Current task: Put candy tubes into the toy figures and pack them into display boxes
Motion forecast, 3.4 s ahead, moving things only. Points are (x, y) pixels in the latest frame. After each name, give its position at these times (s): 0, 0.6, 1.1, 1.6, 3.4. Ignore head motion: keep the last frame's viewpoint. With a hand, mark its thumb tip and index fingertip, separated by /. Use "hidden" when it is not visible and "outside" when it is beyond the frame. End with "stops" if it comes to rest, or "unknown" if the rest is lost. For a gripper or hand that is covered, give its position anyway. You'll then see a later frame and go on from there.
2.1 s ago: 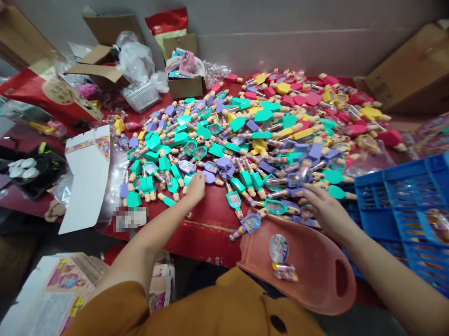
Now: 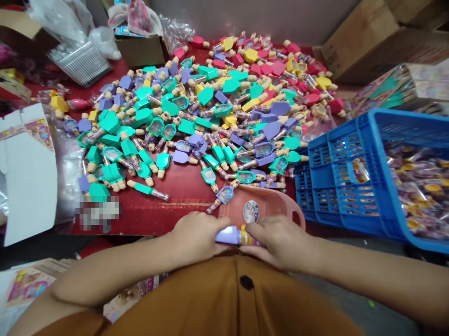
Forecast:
purple toy shovel: (227, 236) (231, 199) (285, 133) stops
purple toy shovel: (181, 158) (181, 158) (184, 157) (180, 221) (218, 244)
yellow-capped candy tube: (251, 239) (241, 202) hidden hidden hidden
yellow-capped candy tube: (247, 230) (247, 230) (248, 226) (247, 209) (234, 246)
left hand: (229, 248)/(224, 234) (217, 195)/(223, 189) (178, 162)/(186, 152) (172, 232)/(193, 216) (213, 246)/(212, 236)
right hand: (240, 246)/(253, 244) (233, 208)/(249, 213) (250, 223)/(251, 221) (245, 207)/(243, 209) (231, 245)/(242, 248)

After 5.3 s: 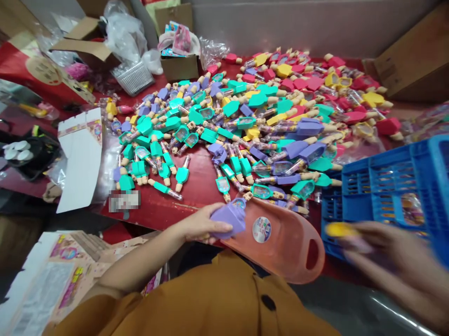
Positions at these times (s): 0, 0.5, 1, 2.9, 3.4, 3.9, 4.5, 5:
purple toy shovel: (229, 219) (234, 268) (235, 255) (323, 165) stops
purple toy shovel: (216, 149) (216, 149) (216, 149) (210, 170) (250, 250) (248, 258) (246, 269) (248, 251)
yellow-capped candy tube: hidden (261, 278) (260, 260) (310, 148) stops
yellow-capped candy tube: hidden hidden hidden hidden (289, 253) (288, 271) (272, 279) (276, 263)
left hand: (232, 226)/(229, 212) (244, 297)/(243, 272) (238, 273)/(242, 254) (222, 168)/(214, 164) (268, 279)/(257, 252) (262, 292)/(254, 266) (248, 279)/(244, 264) (243, 237)/(250, 237)

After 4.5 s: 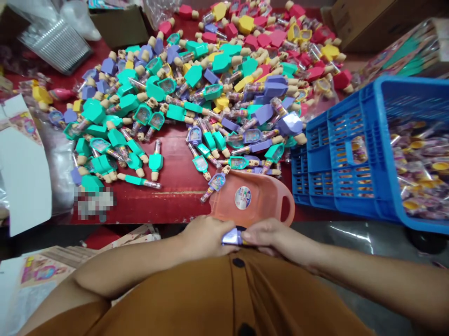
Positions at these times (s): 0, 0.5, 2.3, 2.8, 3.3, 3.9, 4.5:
purple toy shovel: (231, 237) (228, 221) hidden hidden hidden hidden hidden
purple toy shovel: (194, 135) (194, 135) (197, 126) (202, 197) (202, 209) (224, 233) (211, 221)
yellow-capped candy tube: (251, 240) (253, 226) hidden hidden hidden hidden hidden
yellow-capped candy tube: hidden hidden hidden hidden (359, 160) (252, 236) (243, 222)
left hand: (232, 246)/(227, 233) (222, 210)/(229, 208) (199, 136)/(197, 124) (205, 196)/(206, 188) (211, 213)/(212, 198) (234, 254)/(226, 233) (217, 238)/(210, 221)
right hand: (239, 235)/(250, 250) (240, 208)/(247, 235) unknown

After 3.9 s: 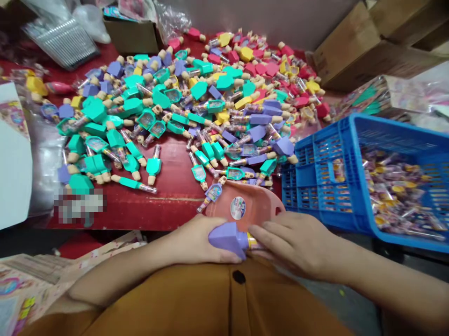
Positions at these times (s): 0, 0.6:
purple toy shovel: (228, 240) (213, 230)
yellow-capped candy tube: (257, 243) (246, 230)
left hand: (239, 261)/(229, 241) (220, 245)/(212, 229)
right hand: (255, 246)/(248, 232) (249, 203)/(238, 222)

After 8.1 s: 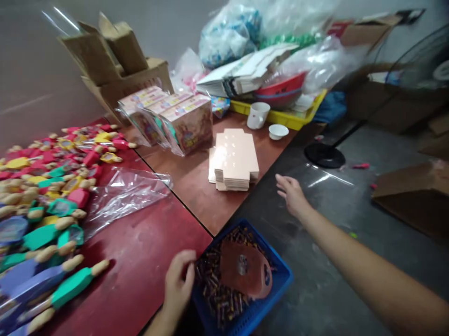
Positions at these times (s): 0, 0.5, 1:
stack of flat cardboard blanks: (234, 159) (215, 189) (189, 229)
left hand: (192, 262)/(197, 257) (185, 218)/(177, 207) (157, 241)/(161, 227)

